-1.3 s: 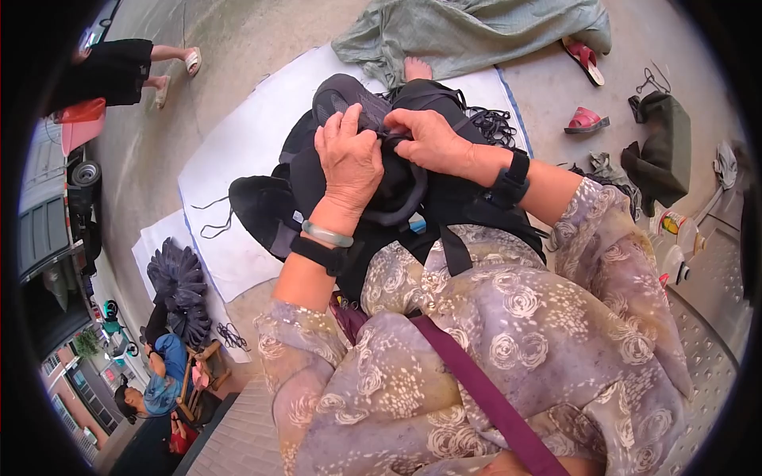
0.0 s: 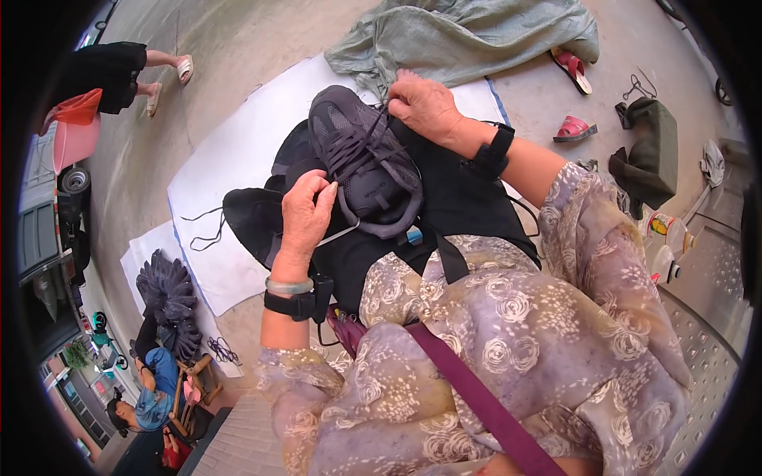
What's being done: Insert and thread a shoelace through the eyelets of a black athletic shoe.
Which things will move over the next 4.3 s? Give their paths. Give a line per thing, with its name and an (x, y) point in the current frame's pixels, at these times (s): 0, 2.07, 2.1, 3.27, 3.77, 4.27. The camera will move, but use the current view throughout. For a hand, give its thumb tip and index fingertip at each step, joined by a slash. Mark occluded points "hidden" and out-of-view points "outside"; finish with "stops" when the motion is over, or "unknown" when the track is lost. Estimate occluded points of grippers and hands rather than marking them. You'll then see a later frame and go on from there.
black athletic shoe: (364, 157) (362, 160) (366, 159) (361, 163) (364, 156) (349, 149)
black shoelace: (355, 148) (347, 159) (351, 158) (357, 152) (365, 148) (415, 86)
left hand: (333, 185)/(326, 189) (286, 286)/(288, 297) (287, 288)/(288, 300) (321, 184)/(323, 182) (369, 181)/(363, 174) (394, 111)/(390, 112)
right hand: (395, 104)/(393, 98) (369, 124)/(375, 136) (371, 125)/(376, 137) unknown

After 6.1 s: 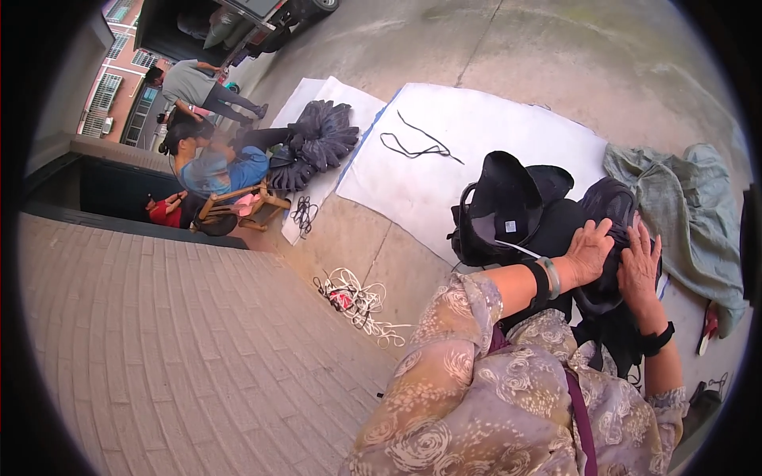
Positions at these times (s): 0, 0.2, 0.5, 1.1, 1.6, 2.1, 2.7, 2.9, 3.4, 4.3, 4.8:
black shoelace: (617, 231) (624, 242) (613, 238) (615, 237) (606, 242) (617, 243) (615, 242) (618, 245) (615, 240) (605, 239) (600, 237)
left hand: (601, 255)/(605, 249) (606, 257)/(610, 250) (594, 254)/(599, 247) (605, 258)/(605, 249) (483, 193)/(479, 185) (339, 118)/(295, 116) (480, 139)/(437, 104) (479, 127)/(438, 91) (570, 248)/(596, 225) (471, 216)/(476, 210) (443, 204)/(445, 199)
right hand: (627, 267)/(628, 260) (623, 266)/(624, 261) (612, 264)/(613, 261) (616, 265)/(618, 258) (641, 254)/(640, 243) (644, 257)/(646, 254) (630, 262)/(640, 237) (633, 267)/(645, 241) (621, 267)/(639, 237) (642, 276)/(646, 275) (659, 296)/(659, 289)

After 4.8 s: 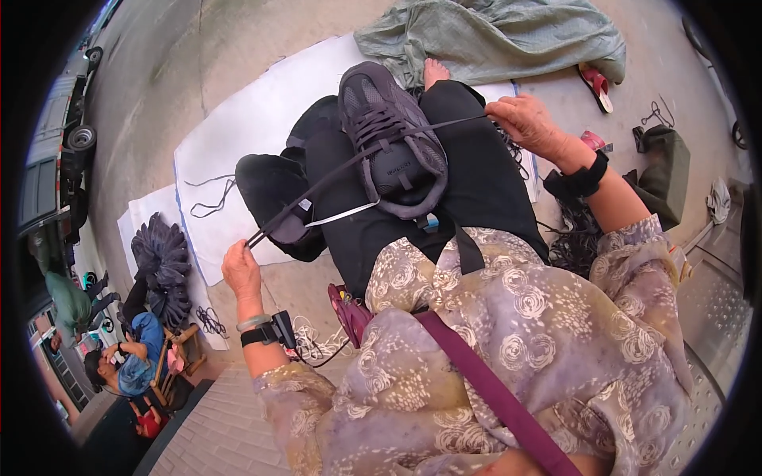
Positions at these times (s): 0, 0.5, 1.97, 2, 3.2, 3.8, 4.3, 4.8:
left hand: (244, 247)/(242, 241) (172, 266)/(177, 267) (344, 163)/(343, 162) (343, 163)/(344, 162) (359, 151)/(360, 155) (373, 146)/(374, 153) (327, 144)/(330, 144) (358, 149)/(345, 134)
right hand: (498, 118)/(492, 112) (624, 60)/(621, 58) (414, 123)/(416, 122) (414, 123)/(416, 122) (397, 169)/(391, 162) (389, 152)/(383, 148) (547, 144)/(549, 143) (472, 167)/(474, 129)

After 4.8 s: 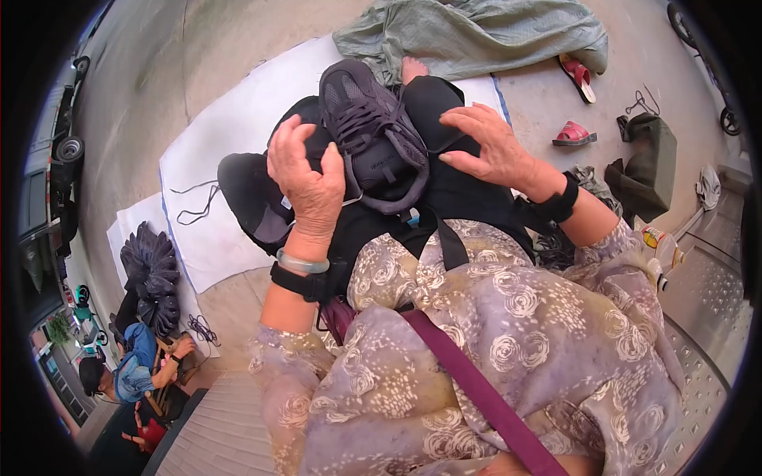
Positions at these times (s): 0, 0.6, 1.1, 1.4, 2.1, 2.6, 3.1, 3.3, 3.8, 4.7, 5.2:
black shoelace: (363, 121) (366, 121) (378, 125) (363, 130) (357, 128) (357, 130) (356, 133) (358, 134) (358, 134) (356, 127) (360, 125)
left hand: (332, 148)/(319, 133) (372, 144)/(366, 141) (379, 143)/(371, 140) (320, 177)/(316, 177) (298, 181)/(290, 158) (311, 160)/(312, 152) (323, 155)/(325, 153) (327, 156)/(328, 153) (295, 210)/(290, 197) (318, 153)/(329, 166) (317, 165)/(326, 173)
right hand: (450, 159)/(450, 121) (394, 155)/(386, 123) (401, 143)/(387, 127) (404, 147)/(396, 121) (394, 124)/(396, 123) (384, 110)/(382, 127) (461, 119)/(471, 131) (488, 137)/(489, 131) (566, 122)/(559, 112) (397, 119)/(391, 124) (400, 120)/(398, 118)

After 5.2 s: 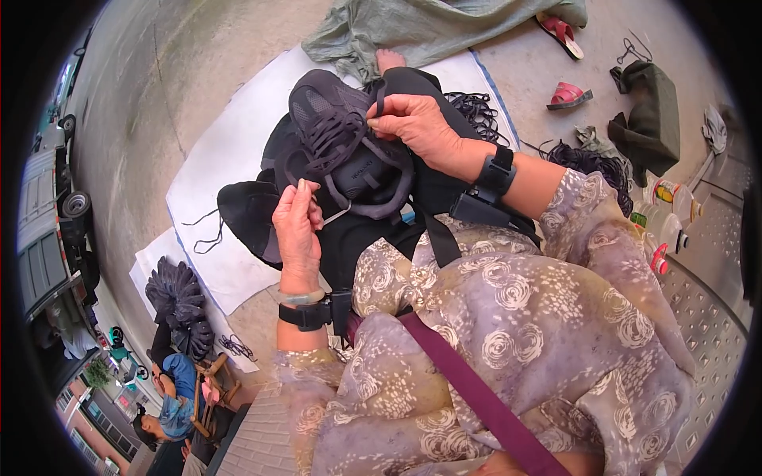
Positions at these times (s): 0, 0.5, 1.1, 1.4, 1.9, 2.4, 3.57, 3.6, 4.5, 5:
black athletic shoe: (350, 143) (351, 142) (347, 143) (341, 136) (347, 134) (349, 142) (340, 147) (341, 146) (339, 149) (336, 150)
black shoelace: (335, 136) (337, 136) (334, 136) (333, 132) (336, 132) (339, 135) (332, 149) (333, 148) (332, 153) (322, 145)
left hand: (303, 183)/(313, 188) (312, 185)/(313, 185) (316, 173)/(315, 172) (318, 167)/(316, 165) (327, 159)/(320, 158) (308, 172)/(313, 171) (315, 247)/(314, 254) (313, 258)/(312, 265) (306, 186)/(298, 175) (321, 188)/(301, 179)
right hand: (372, 123)/(369, 121) (382, 128)/(383, 126) (370, 138)/(385, 132) (357, 176)/(353, 175) (352, 168)/(346, 173) (458, 162)/(465, 166) (380, 131)/(376, 121) (381, 124)/(378, 117) (386, 171)/(381, 165) (350, 149)/(357, 123)

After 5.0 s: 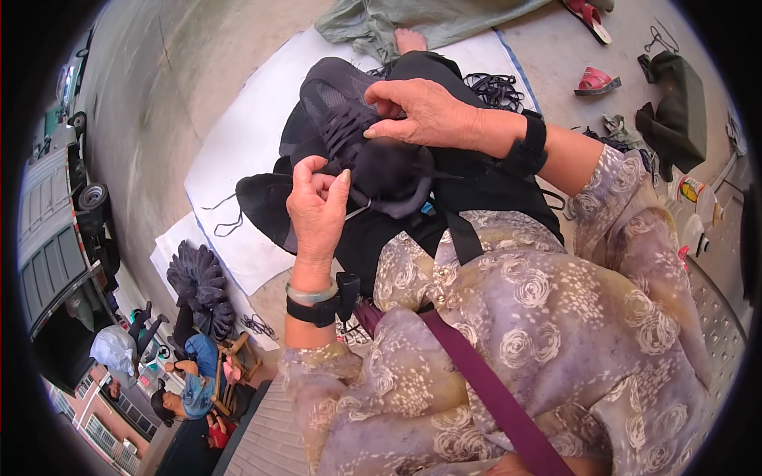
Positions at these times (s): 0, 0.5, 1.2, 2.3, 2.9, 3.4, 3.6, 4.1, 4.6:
black shoelace: (346, 131) (345, 135) (361, 139) (360, 133) stops
left hand: (346, 175)/(325, 166) (368, 164)/(358, 170) (313, 199)/(311, 194) (338, 158)/(339, 157) (343, 153)/(341, 158) (343, 150)/(338, 142) (336, 157)/(332, 153) (345, 182)/(340, 184) (346, 179)/(342, 175)
right hand: (377, 136)/(382, 108) (390, 165)/(384, 154) (425, 105)/(440, 107) (380, 122)/(384, 115) (388, 123)/(389, 116) (396, 115)/(386, 108) (391, 120)/(384, 111) (398, 136)/(402, 125) (415, 131)/(413, 122)

